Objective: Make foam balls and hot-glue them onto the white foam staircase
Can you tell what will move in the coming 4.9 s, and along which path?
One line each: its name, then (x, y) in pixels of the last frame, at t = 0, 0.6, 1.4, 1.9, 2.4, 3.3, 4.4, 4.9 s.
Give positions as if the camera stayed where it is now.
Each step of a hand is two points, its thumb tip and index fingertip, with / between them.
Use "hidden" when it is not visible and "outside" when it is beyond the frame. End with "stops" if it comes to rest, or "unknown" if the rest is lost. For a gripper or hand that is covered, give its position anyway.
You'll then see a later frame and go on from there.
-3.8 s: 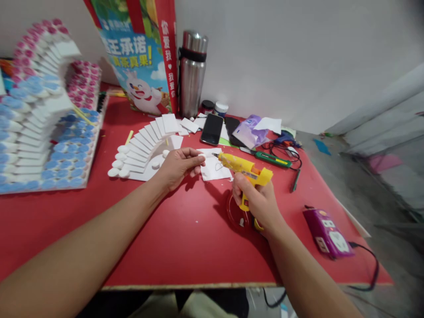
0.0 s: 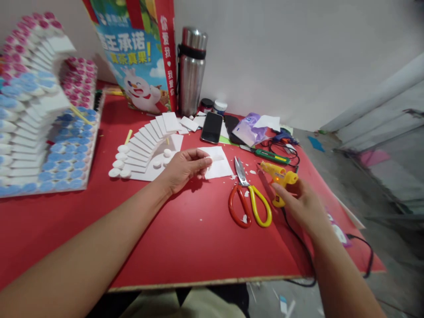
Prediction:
small white foam ball: (208, 160) (211, 160) (213, 164) (213, 165) (212, 166) (210, 168) (211, 167) (213, 169)
left hand: (214, 160)/(209, 161) (215, 161)/(209, 160) (218, 166)/(212, 164) (219, 167)/(210, 166) (219, 171)/(206, 166) (221, 175)/(202, 167) (220, 174)/(209, 164) (222, 173)/(220, 167)
right hand: (276, 186)/(282, 178) (225, 162)/(221, 155) (225, 164)/(219, 163) (223, 167)/(215, 167) (224, 174)/(210, 168) (220, 180)/(206, 164) (223, 178)/(207, 165) (221, 176)/(213, 176)

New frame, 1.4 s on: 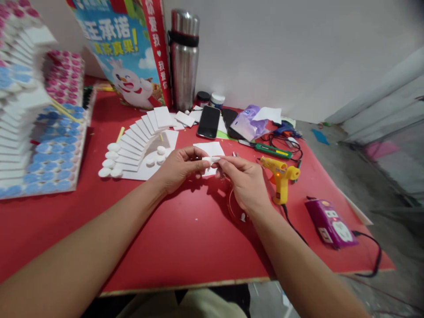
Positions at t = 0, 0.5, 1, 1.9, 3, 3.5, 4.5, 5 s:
left hand: (213, 163)/(207, 161) (214, 164)/(205, 162) (214, 168)/(200, 162) (216, 172)/(196, 164) (216, 170)/(204, 161) (217, 170)/(215, 164) (218, 165)/(218, 161) (215, 162)/(213, 161)
right hand: (220, 161)/(214, 159) (218, 163)/(210, 164) (219, 171)/(204, 165) (215, 177)/(199, 161) (218, 175)/(201, 162) (216, 173)/(208, 173) (219, 165)/(217, 171) (250, 188)/(264, 208)

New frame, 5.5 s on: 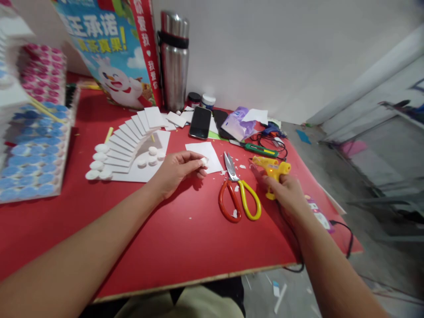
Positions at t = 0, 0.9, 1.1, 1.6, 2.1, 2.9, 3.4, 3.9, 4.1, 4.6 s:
yellow hot glue gun: (259, 170) (242, 168) (241, 169) (239, 169) (241, 170) (240, 170) (238, 171) (243, 171) (240, 171) (239, 172)

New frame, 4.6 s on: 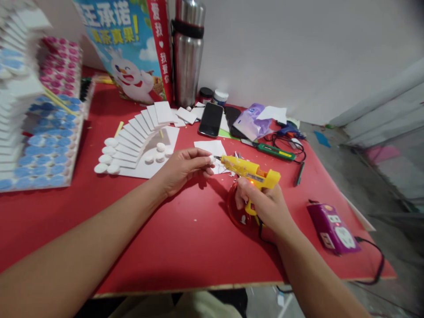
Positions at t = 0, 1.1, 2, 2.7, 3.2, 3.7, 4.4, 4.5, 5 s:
yellow hot glue gun: (252, 176) (254, 176) (288, 179) stops
small white foam ball: (212, 159) (212, 159) (211, 159) (211, 160) (211, 162) (216, 166) (221, 170) (217, 165) (212, 159)
left hand: (213, 159)/(212, 159) (214, 160)/(213, 160) (210, 162)/(213, 156) (215, 162)/(210, 158) (216, 162)/(210, 161) (219, 172)/(219, 154) (221, 174)/(225, 167) (221, 170)/(219, 163) (215, 163)/(211, 156)
right hand: (238, 177)/(243, 203) (239, 177)/(241, 200) (275, 180)/(277, 181) (311, 194)/(335, 174) (249, 152)/(251, 139) (222, 168)/(224, 164) (218, 171)/(221, 175) (220, 175)/(223, 176) (246, 199)/(251, 192)

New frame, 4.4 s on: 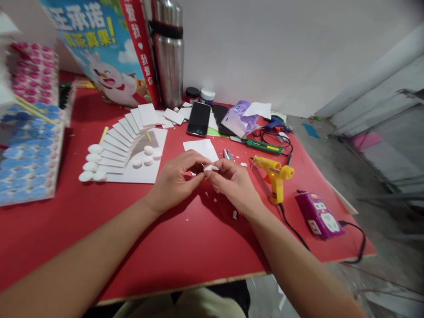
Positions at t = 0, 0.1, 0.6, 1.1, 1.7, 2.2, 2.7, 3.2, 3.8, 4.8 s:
scissors with red and yellow handles: (235, 185) (235, 185) (237, 186) (232, 187) (225, 187) (230, 191) (242, 181) (244, 185) (237, 185) (231, 187)
small white foam ball: (209, 168) (204, 164) (199, 158) (201, 160) (202, 166) (207, 166) (207, 166) (205, 166) (208, 167) (205, 170)
left hand: (208, 172)/(212, 165) (208, 168)/(207, 161) (202, 162)/(198, 155) (204, 163)/(198, 157) (210, 173)/(204, 165) (210, 170)/(204, 163) (210, 169)/(209, 161) (209, 171)/(210, 159) (209, 171)/(209, 165) (212, 175)/(211, 168)
right hand: (204, 169)/(210, 173) (208, 173)/(211, 174) (237, 195)/(242, 187) unknown

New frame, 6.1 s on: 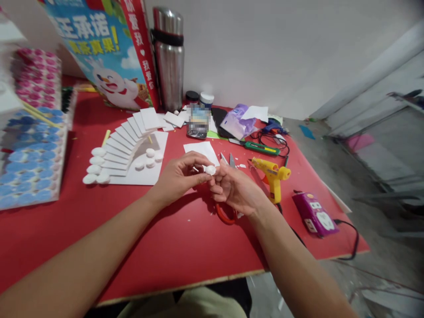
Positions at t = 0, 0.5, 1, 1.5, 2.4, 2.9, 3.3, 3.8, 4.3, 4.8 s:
scissors with red and yellow handles: (231, 188) (231, 188) (231, 188) (231, 188) (231, 188) (231, 188) (231, 188) (236, 187) (242, 189) (233, 197)
left hand: (213, 176)/(213, 169) (215, 178)/(212, 176) (214, 172)/(210, 172) (213, 175)/(210, 174) (212, 171)/(211, 164) (214, 177)/(217, 171) (214, 176)/(210, 168) (206, 168)/(204, 162) (207, 170)/(205, 163) (212, 174)/(207, 167)
right hand: (219, 157)/(214, 176) (209, 174)/(219, 183) (221, 165)/(219, 165) (213, 172)/(212, 174) (221, 167)/(219, 169) (215, 172)/(217, 176) (231, 179)/(233, 177) (236, 199)/(242, 185) (240, 200)/(242, 181) (221, 209)/(232, 185)

